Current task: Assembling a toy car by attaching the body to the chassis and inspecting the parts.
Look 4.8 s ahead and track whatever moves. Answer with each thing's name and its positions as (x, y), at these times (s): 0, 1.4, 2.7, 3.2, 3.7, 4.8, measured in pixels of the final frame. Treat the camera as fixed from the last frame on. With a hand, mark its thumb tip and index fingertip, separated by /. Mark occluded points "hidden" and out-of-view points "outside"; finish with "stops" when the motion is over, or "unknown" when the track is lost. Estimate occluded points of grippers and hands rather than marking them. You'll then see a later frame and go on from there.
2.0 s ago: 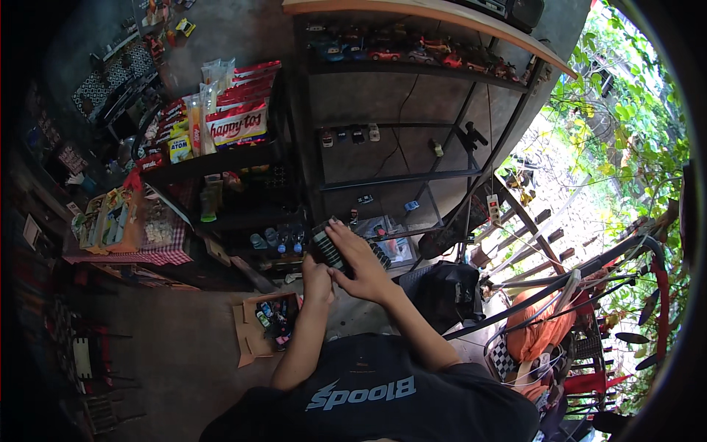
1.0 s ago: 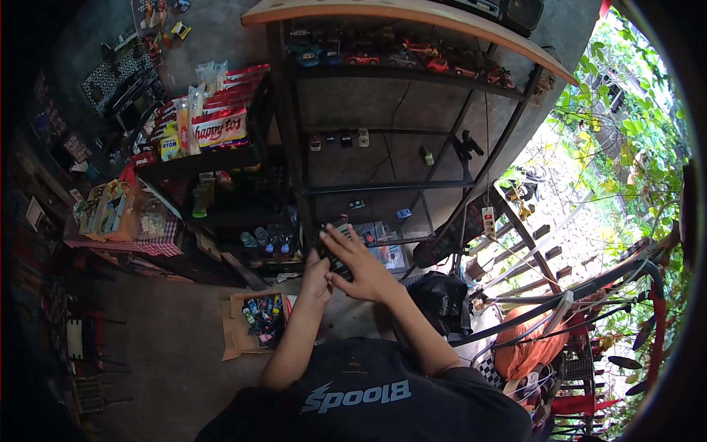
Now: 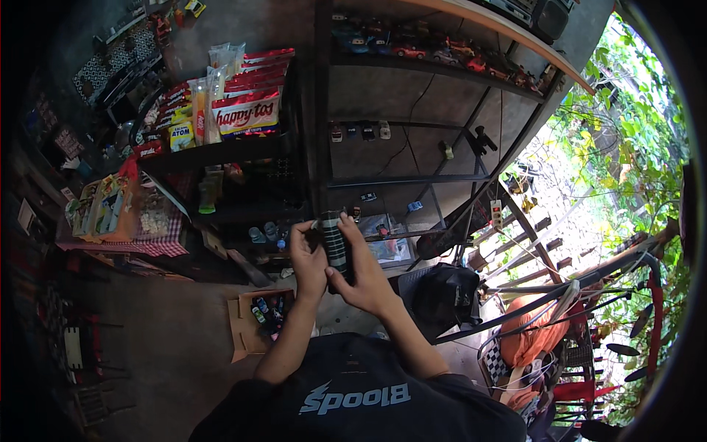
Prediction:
blue and pale green toy car: (315, 227) hidden (412, 280) hidden hidden (370, 241)
dark checkered cloth: (335, 243) (391, 240) (426, 253) (427, 243) (410, 243) (406, 238)
left hand: (327, 235)/(316, 225) (374, 251)/(368, 228) (413, 268)/(417, 260) (405, 264)/(411, 255) (380, 242)/(389, 235) (386, 242)/(376, 216)
right hand: (331, 268)/(345, 220) (396, 269)/(392, 233) (437, 279)/(427, 255) (426, 272)/(420, 249) (404, 285)/(391, 260) (400, 253)/(405, 223)

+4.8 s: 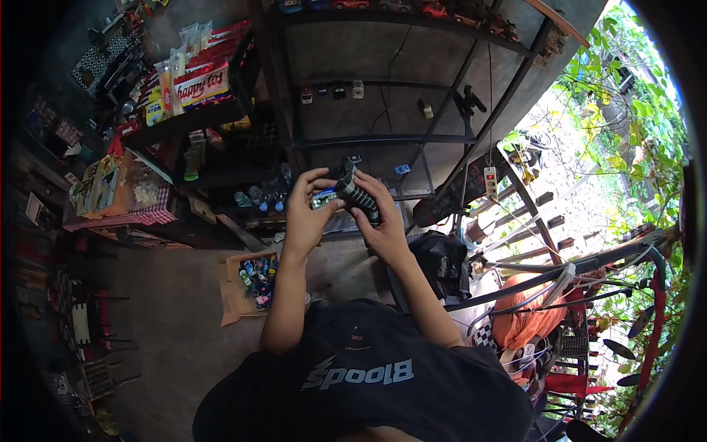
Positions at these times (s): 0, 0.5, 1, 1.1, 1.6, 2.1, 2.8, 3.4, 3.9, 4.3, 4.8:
blue and pale green toy car: (324, 199) (350, 187) (329, 186) (329, 186) (328, 186) (343, 172) (355, 173) (305, 176) (319, 183) (342, 214) (292, 204)
dark checkered cloth: (359, 197) (365, 185) (345, 181) (342, 174) (354, 204) (359, 195) (371, 182) (326, 195) (337, 191) (343, 183) (309, 228)
left hand: (341, 200)/(330, 173) (353, 198)/(349, 174) (338, 195)/(333, 175) (341, 200)/(335, 177) (336, 198)/(331, 170) (348, 186)/(336, 160) (360, 192)/(348, 164) (313, 188)/(294, 167) (319, 192)/(306, 165) (338, 222)/(335, 191) (290, 203)/(285, 182)
right hand: (354, 212)/(357, 180) (362, 206)/(369, 174) (345, 213)/(347, 176) (349, 203)/(348, 167) (367, 223)/(355, 189) (368, 212)/(365, 176) (372, 203)/(377, 165) (325, 213)/(328, 173) (337, 209)/(339, 173) (359, 208)/(361, 179) (319, 222)/(312, 198)

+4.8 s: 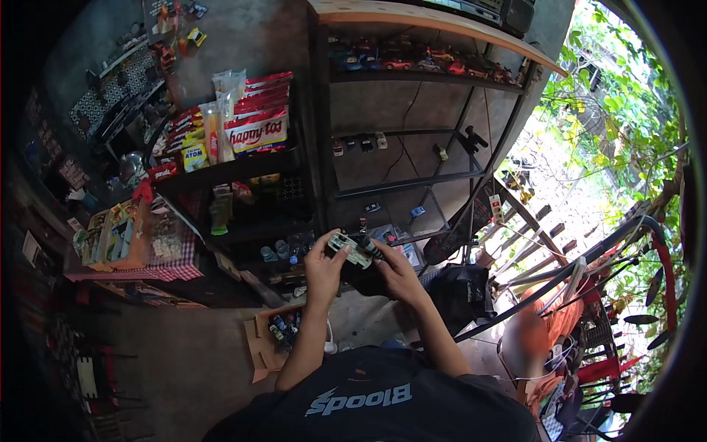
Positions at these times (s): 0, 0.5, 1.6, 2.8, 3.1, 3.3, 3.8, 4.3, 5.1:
blue and pale green toy car: (349, 249) (340, 237) hidden (415, 229) (416, 227) (417, 226) (408, 230) (391, 234) (362, 243)
dark checkered cloth: (368, 269) (357, 249) (390, 239) (418, 258) (425, 246) (427, 244) (422, 242) (403, 230) (376, 245)
left hand: (348, 247)/(339, 229) (342, 243)/(335, 230) (359, 252)/(369, 237) (414, 233)/(414, 220) (416, 235)/(423, 221) (417, 234)/(423, 220) (412, 227)/(406, 216) (393, 236)/(384, 217) (366, 249)/(364, 233)
right hand: (376, 261)/(368, 241) (366, 262)/(359, 237) (358, 275)/(359, 246) (425, 232)/(403, 219) (453, 216)/(418, 209) (458, 218)/(424, 208) (422, 243)/(419, 215) (398, 243)/(401, 207) (368, 259)/(379, 221)

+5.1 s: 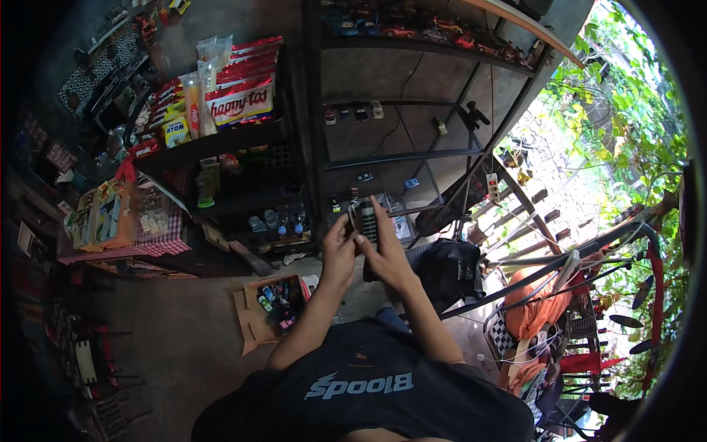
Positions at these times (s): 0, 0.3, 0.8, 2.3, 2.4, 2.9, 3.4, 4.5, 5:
blue and pale green toy car: (353, 220) (367, 207) (420, 203) (454, 191) (461, 197) (452, 193) (438, 200) (383, 202) (361, 205)
dark checkered cloth: (368, 224) (381, 218) (447, 208) (474, 210) (478, 207) (471, 208) (454, 207) (402, 216) (377, 214)
left hand: (357, 227)/(356, 209) (372, 223)/(367, 203) (428, 207)/(420, 183) (459, 201)/(454, 184) (466, 205)/(460, 186) (458, 202)/(447, 179) (445, 211)/(430, 184) (389, 218)/(374, 188) (368, 228)/(357, 200)
right hand: (359, 238)/(372, 199) (381, 231)/(384, 196) (447, 214)/(448, 185) (475, 218)/(479, 190) (478, 213)/(481, 185) (468, 220)/(477, 187) (455, 222)/(457, 189) (407, 230)/(405, 194) (380, 230)/(381, 193)

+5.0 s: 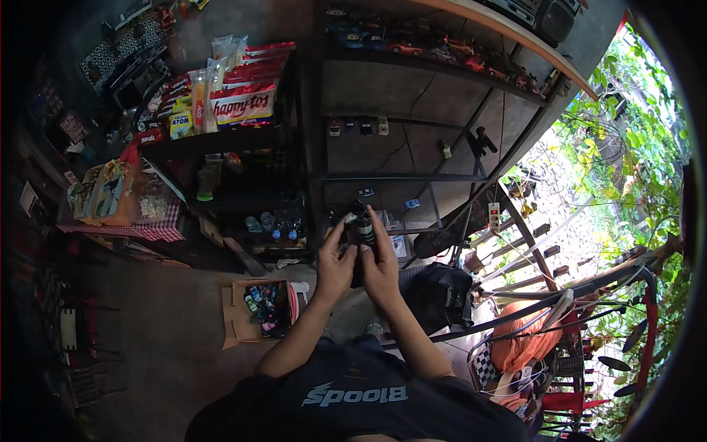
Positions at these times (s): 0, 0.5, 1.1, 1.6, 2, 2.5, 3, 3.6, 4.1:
blue and pale green toy car: (349, 220) (361, 222) (376, 224) (416, 207) (442, 231) (417, 239) (422, 230) (373, 201) (361, 195)
dark checkered cloth: (362, 231) (349, 221) (396, 239) (434, 231) (464, 219) (445, 239) (435, 235) (392, 212) (388, 206)
left hand: (353, 244)/(345, 215) (347, 247)/(342, 222) (380, 235)/(375, 215) (416, 219)/(410, 202) (441, 237)/(441, 211) (425, 244)/(412, 221) (421, 242)/(422, 215) (375, 212)/(371, 189) (361, 198)/(352, 187)
right hand: (364, 248)/(368, 211) (362, 244)/(360, 201) (400, 250)/(398, 215) (431, 247)/(444, 209) (464, 231)/(471, 197) (454, 249)/(445, 227) (444, 248)/(436, 217) (402, 226)/(393, 190) (395, 218)/(390, 184)

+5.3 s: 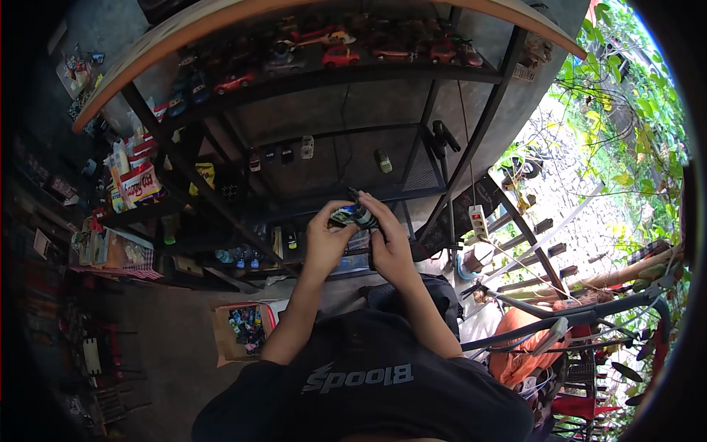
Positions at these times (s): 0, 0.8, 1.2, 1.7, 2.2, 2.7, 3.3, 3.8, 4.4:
blue and pale green toy car: (344, 215) (367, 223) (362, 221) (376, 227) (372, 221) (369, 225) (376, 230) (350, 229) (295, 230)
dark checkered cloth: (365, 218) (385, 208) (383, 216) (395, 228) (390, 224) (388, 217) (394, 220) (370, 225) (324, 232)
left hand: (357, 224)/(351, 204) (370, 225)/(370, 211) (375, 227)/(370, 209) (378, 233)/(370, 218) (381, 229)/(372, 213) (376, 231)/(374, 217) (380, 233)/(378, 218) (361, 234)/(354, 216) (307, 233)/(296, 218)
right hand: (375, 231)/(362, 198) (392, 223)/(383, 191) (394, 232)/(385, 202) (399, 228)/(397, 199) (395, 234)/(389, 203) (396, 235)/(390, 205) (406, 232)/(399, 202) (378, 236)/(367, 208) (327, 236)/(317, 211)

